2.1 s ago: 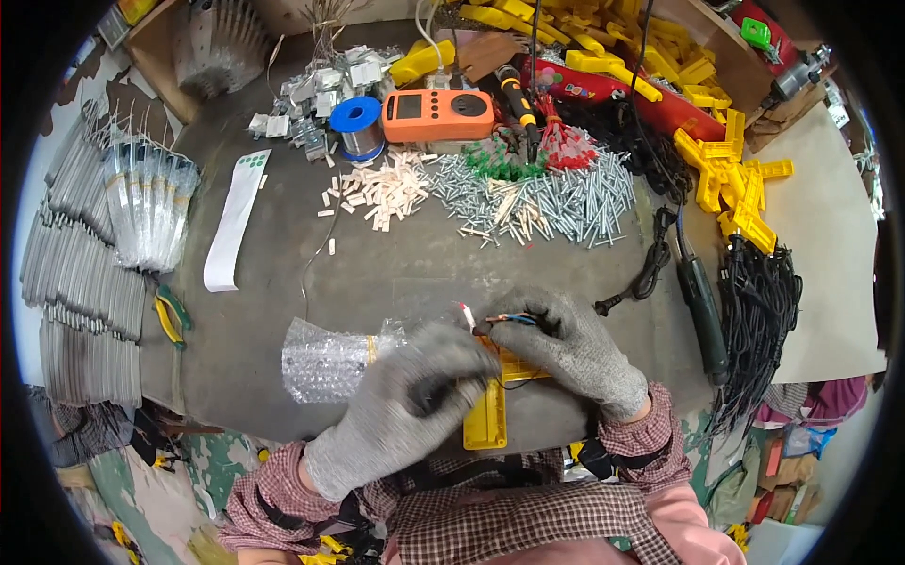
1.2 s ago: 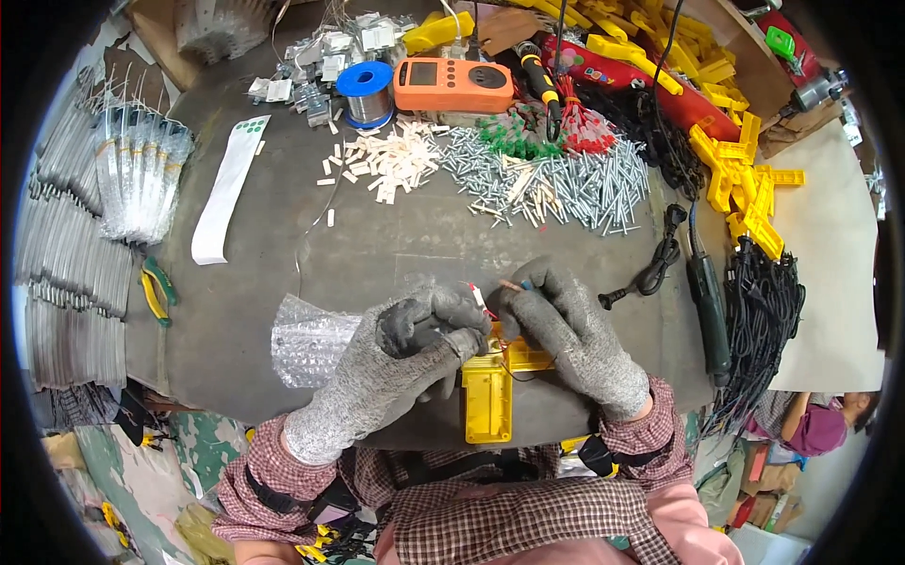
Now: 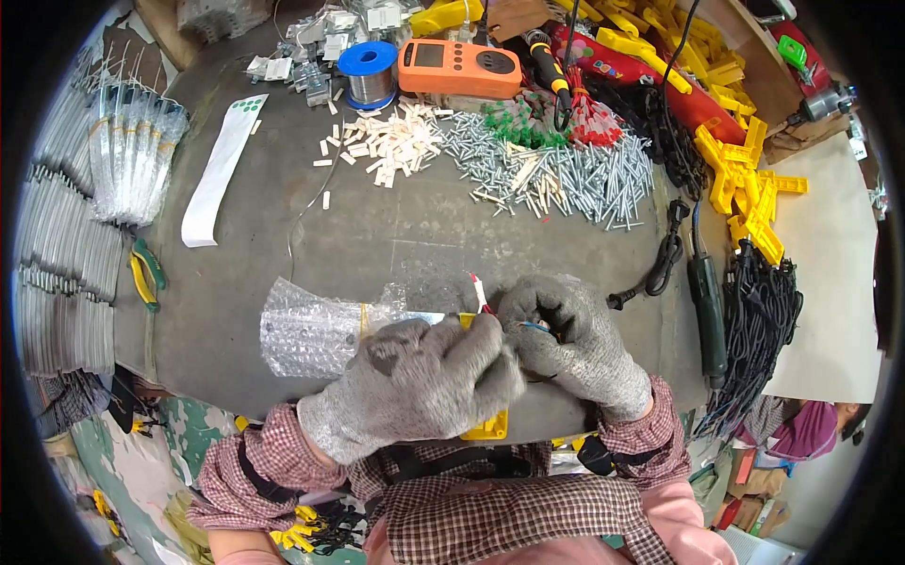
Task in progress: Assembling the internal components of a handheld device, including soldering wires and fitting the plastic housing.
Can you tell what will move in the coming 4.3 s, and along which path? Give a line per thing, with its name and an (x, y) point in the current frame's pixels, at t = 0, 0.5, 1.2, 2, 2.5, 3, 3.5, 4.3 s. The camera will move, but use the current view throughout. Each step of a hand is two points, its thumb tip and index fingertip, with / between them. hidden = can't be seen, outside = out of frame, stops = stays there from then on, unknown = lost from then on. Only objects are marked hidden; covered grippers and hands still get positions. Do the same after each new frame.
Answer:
yellow-handled device with bubble-wrapped metal plate: (474, 353) (486, 380) (486, 359) (479, 373) (489, 367) (493, 358) (502, 345) (501, 381)
left hand: (471, 352)/(495, 342) (480, 350)/(511, 271) (494, 356)/(554, 290) (484, 344)/(494, 262) (481, 339)/(519, 257) (481, 325)/(498, 251) (508, 361)/(514, 299) (482, 348)/(494, 315)
right hand: (504, 340)/(501, 320) (506, 345)/(504, 325) (511, 351)/(516, 325) (524, 351)/(515, 323) (508, 344)/(510, 309) (510, 320)/(515, 294) (556, 310)/(548, 284) (502, 359)/(501, 332)

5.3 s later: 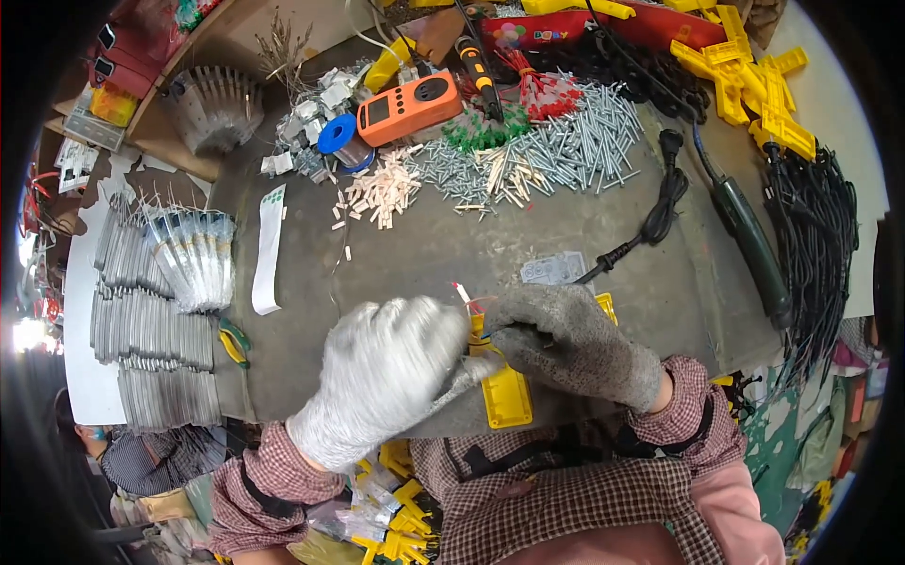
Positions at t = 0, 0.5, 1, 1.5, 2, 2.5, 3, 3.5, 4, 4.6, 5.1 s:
small white insulating sleeve: hidden hidden hidden hidden (453, 332) (478, 329) (498, 326) hidden hidden hidden hidden
left hand: (469, 352)/(446, 329) (462, 347)/(456, 363) (431, 316)/(430, 324) (371, 264)/(364, 256) (461, 343)/(449, 321) (474, 337)/(469, 314) (505, 348)/(495, 314) (497, 319)/(487, 307) (481, 351)/(476, 342) (491, 318)/(462, 318) (436, 314)/(433, 315)
right hand: (505, 344)/(492, 321) (501, 349)/(501, 331) (511, 350)/(506, 334) (506, 319)/(496, 302) (503, 339)/(496, 313) (503, 339)/(491, 311) (514, 334)/(502, 308) (509, 331)/(507, 309) (511, 333)/(500, 310) (511, 331)/(501, 306) (512, 318)/(516, 299)

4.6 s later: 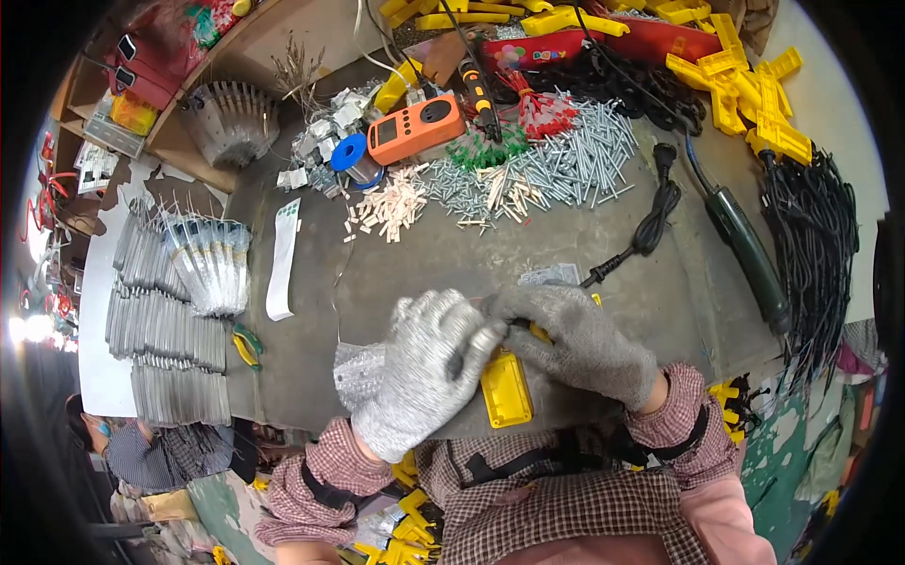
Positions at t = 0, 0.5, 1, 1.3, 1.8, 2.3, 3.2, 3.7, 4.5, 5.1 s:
yellow-handled device with bubble-wrapped metal plate: (498, 367) (499, 351) (505, 350) (505, 352) (486, 348) (482, 349) (482, 349) (482, 349) (482, 349) (478, 343)
small metal thermostat switch: hidden hidden (299, 182) (252, 190) (280, 200) hidden hidden hidden hidden hidden
left hand: (489, 324)/(463, 325) (440, 321)/(438, 323) (295, 186)/(295, 175) (237, 152)/(238, 153) (255, 166)/(300, 163) (226, 295)/(189, 275) (457, 322)/(447, 296) (459, 411)/(433, 357) (434, 402)/(416, 397) (448, 427)/(444, 396)
right hand: (508, 337)/(499, 314) (510, 326)/(514, 308) (506, 345)/(517, 299) (513, 345)/(514, 278) (523, 320)/(518, 267) (581, 389)/(585, 354) (636, 378)/(625, 359) (613, 379)/(605, 352) (576, 391)/(568, 374) (531, 389)/(521, 361)

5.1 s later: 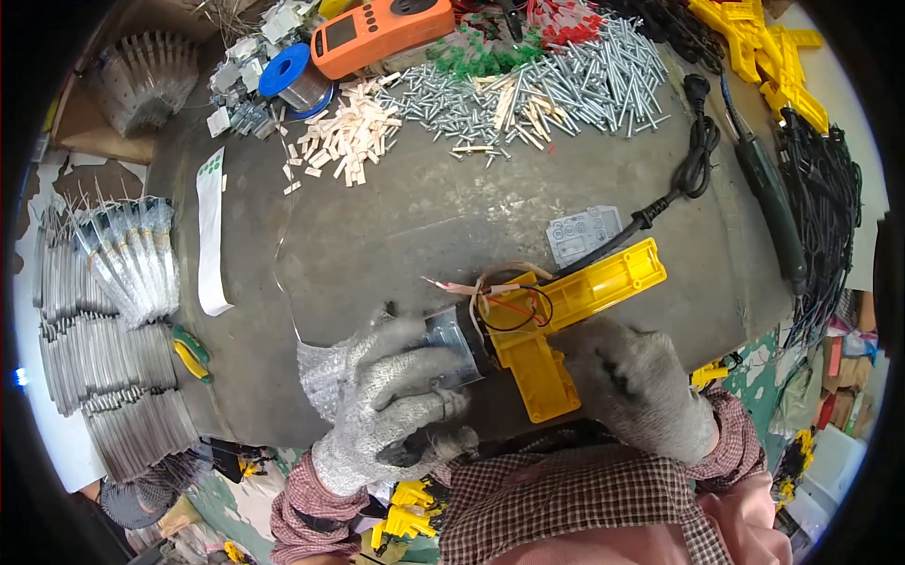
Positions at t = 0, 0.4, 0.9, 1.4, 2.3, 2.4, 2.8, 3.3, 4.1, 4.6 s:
yellow-handled device with bubble-wrapped metal plate: (503, 325) (510, 311) (511, 300) (437, 255) (526, 294) (507, 287) (519, 306) (513, 306) (512, 319) (512, 319)
small metal thermostat switch: hidden hidden hidden hidden hidden hidden (551, 411) (538, 407) (542, 392) (542, 392)
black and yellow soldering iron: (509, 11) (509, 11) (509, 11) (509, 11) (509, 11) (509, 11) (509, 11) (509, 11) (509, 11) outside
strand of solder wire: (277, 254) (277, 254) (277, 254) (277, 254) (277, 254) (277, 254) (277, 254) (277, 254) (201, 196) (359, 230)
left hand: (467, 432)/(461, 399) (524, 424)/(522, 347) (510, 391)/(535, 343) (542, 331)/(526, 267) (562, 398)/(555, 305) (552, 411)/(546, 305) (543, 417)/(544, 317) (541, 413)/(539, 315) (198, 248)/(184, 231) (450, 369)/(451, 354)
right hand: (571, 374)/(556, 339) (566, 376)/(554, 346) (575, 401)/(553, 387) unknown

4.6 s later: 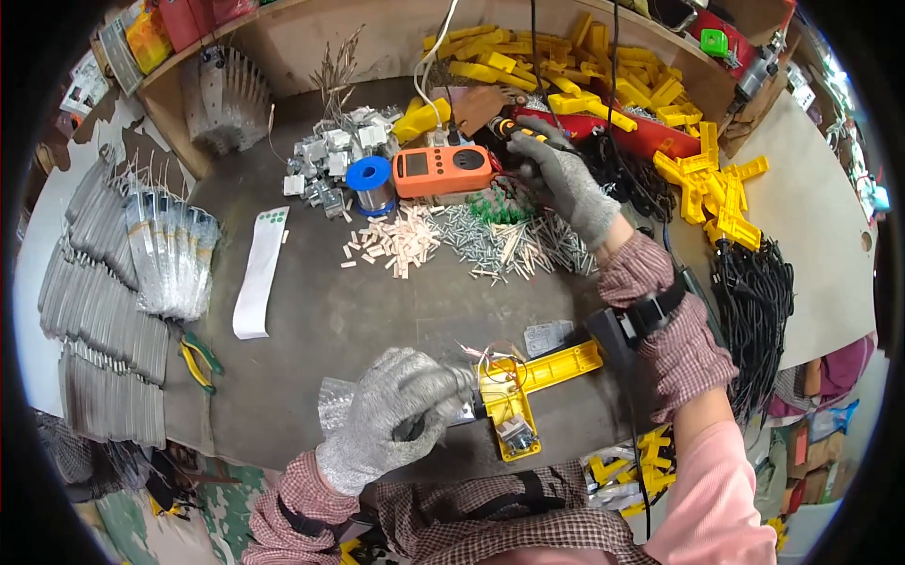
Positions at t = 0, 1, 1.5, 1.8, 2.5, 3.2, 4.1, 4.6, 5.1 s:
black and yellow soldering iron: (530, 137) (608, 361) (606, 361) (607, 361) (587, 360) (584, 359) (625, 337) (604, 352) (607, 355)
strand of solder wire: (414, 304) (379, 314) (380, 317) (381, 312) (369, 307) (366, 315) (397, 335) (391, 332) (388, 329)
left hand: (454, 400)/(460, 384) (460, 385)/(463, 360) (461, 386)/(465, 358) (463, 384)/(465, 356) (435, 376)/(432, 349) (438, 377)/(434, 351) (452, 427)/(460, 414) (467, 397)/(457, 348) (468, 397)/(458, 348)
right hand: (519, 143)/(513, 137) (654, 363)/(637, 349) (648, 365)/(638, 348) (654, 366)/(644, 354) (633, 376)/(647, 344) (637, 366)/(635, 344) (676, 306)/(645, 304) (663, 349)/(666, 321) (658, 355)/(654, 330)

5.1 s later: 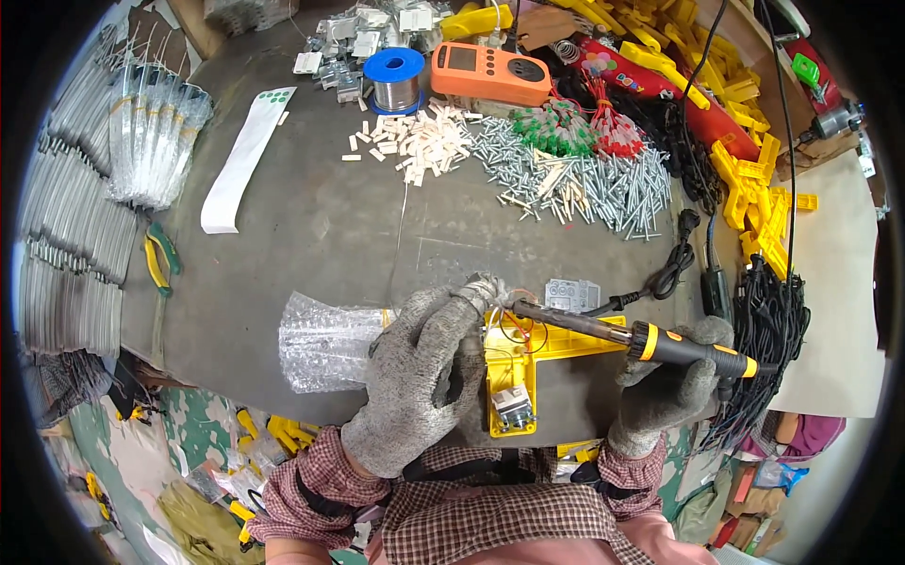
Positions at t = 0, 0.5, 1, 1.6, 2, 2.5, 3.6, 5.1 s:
black and yellow soldering iron: (648, 342) (651, 312) (597, 274) (588, 267) (589, 264) (591, 275) (611, 294) (625, 326)
strand of solder wire: (400, 240) (396, 265) (405, 260) (405, 262) (406, 257) (396, 241) stops
left hand: (476, 349)/(487, 287) (439, 412)/(460, 382) (454, 422)/(474, 382) (471, 408)/(482, 382) (473, 408)/(489, 383) (462, 316)/(460, 290) (461, 402)/(507, 378) (467, 399)/(517, 370)
right hand: (698, 360)/(695, 330) (707, 259)/(675, 262) (629, 193)/(610, 204) (610, 196)/(593, 203) (612, 194)/(595, 201) (614, 210)/(599, 215) (655, 228)/(630, 231) (677, 280)/(653, 272)

